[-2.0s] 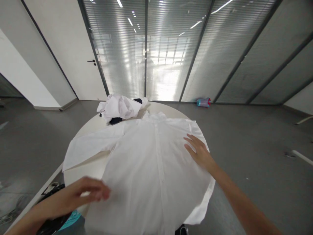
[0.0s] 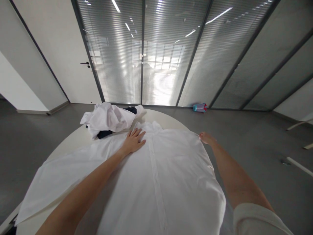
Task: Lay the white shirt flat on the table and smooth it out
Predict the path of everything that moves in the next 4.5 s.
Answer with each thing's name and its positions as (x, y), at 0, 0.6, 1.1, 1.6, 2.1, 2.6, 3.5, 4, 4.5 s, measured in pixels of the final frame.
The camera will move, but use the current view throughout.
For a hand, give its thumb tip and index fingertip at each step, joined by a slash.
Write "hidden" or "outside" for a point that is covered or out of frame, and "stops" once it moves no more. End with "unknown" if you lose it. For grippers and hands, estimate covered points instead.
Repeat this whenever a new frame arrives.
white button-up shirt: (108, 118) (108, 118) (111, 118) (114, 135) (135, 169) (139, 162) (134, 186) (124, 189) (119, 184)

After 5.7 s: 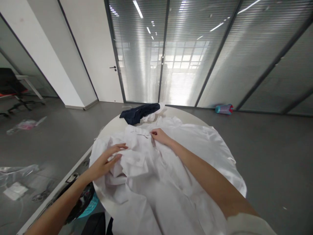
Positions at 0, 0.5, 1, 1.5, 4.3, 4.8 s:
white button-up shirt: (147, 170) (160, 155) (164, 165) (167, 163) (186, 155) (168, 161)
right hand: (148, 134)/(148, 137) (200, 132)/(202, 131) (195, 145)/(194, 145) (194, 130)/(198, 130) (263, 92)/(242, 99) (188, 124)/(188, 127)

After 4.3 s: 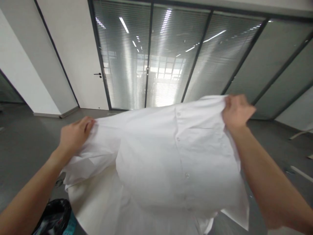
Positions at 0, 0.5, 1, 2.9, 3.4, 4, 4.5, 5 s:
white button-up shirt: (169, 157) (154, 166) (156, 169) (161, 165) (163, 166) (161, 169) (163, 168) (164, 169)
left hand: (93, 124)/(92, 123) (134, 130)/(133, 132) (151, 131)/(149, 131) (180, 149)/(179, 140) (179, 149)/(178, 140) unknown
right hand: (219, 103)/(207, 108) (171, 130)/(171, 131) (170, 129)/(170, 129) (232, 141)/(232, 142) unknown

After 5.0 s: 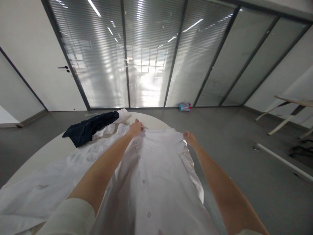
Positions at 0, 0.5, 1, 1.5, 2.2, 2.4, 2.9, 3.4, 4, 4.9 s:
white button-up shirt: (144, 180) (146, 179) (137, 193) (131, 222) outside outside outside (119, 232) (122, 209) (118, 200)
left hand: (142, 127)/(142, 127) (150, 133)/(152, 128) (103, 215)/(85, 228) outside unknown
right hand: (182, 134)/(183, 134) (183, 131)/(183, 128) (192, 177)/(201, 189) outside/(215, 231) outside outside outside/(212, 232) (85, 196)/(85, 198) (81, 174)/(81, 171) (89, 141)/(92, 139)

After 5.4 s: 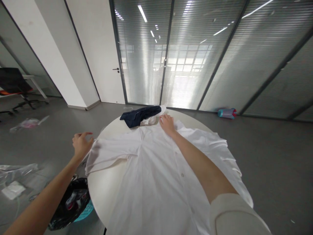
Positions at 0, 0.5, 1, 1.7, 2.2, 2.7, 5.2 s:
white button-up shirt: (164, 173) (170, 171) (171, 170) (175, 188) (177, 195) (177, 196) (171, 178)
left hand: (95, 136)/(93, 134) (161, 123)/(159, 125) (166, 125)/(166, 123) outside outside outside (162, 185)/(161, 187)
right hand: (161, 119)/(161, 118) (182, 124)/(183, 124) (181, 123)/(181, 121) outside outside outside (258, 212)/(254, 219)

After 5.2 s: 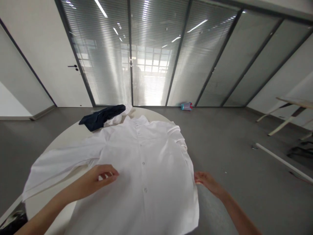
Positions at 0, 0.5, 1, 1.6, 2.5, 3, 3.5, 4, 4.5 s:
dark navy garment: (101, 117) (101, 117) (101, 117) (101, 117) (101, 117) (101, 117) (102, 115) (93, 115) (96, 152)
left hand: (116, 177)/(117, 179) (130, 152)/(132, 146) (130, 152)/(132, 146) (130, 152)/(132, 147) (129, 152)/(132, 147) (113, 145)/(112, 138) (103, 114)/(100, 111) (103, 121)/(101, 116) (108, 164)/(113, 155)
right hand: (194, 172)/(194, 178) (181, 142)/(180, 146) (186, 137)/(184, 136) (189, 155)/(190, 157) unknown

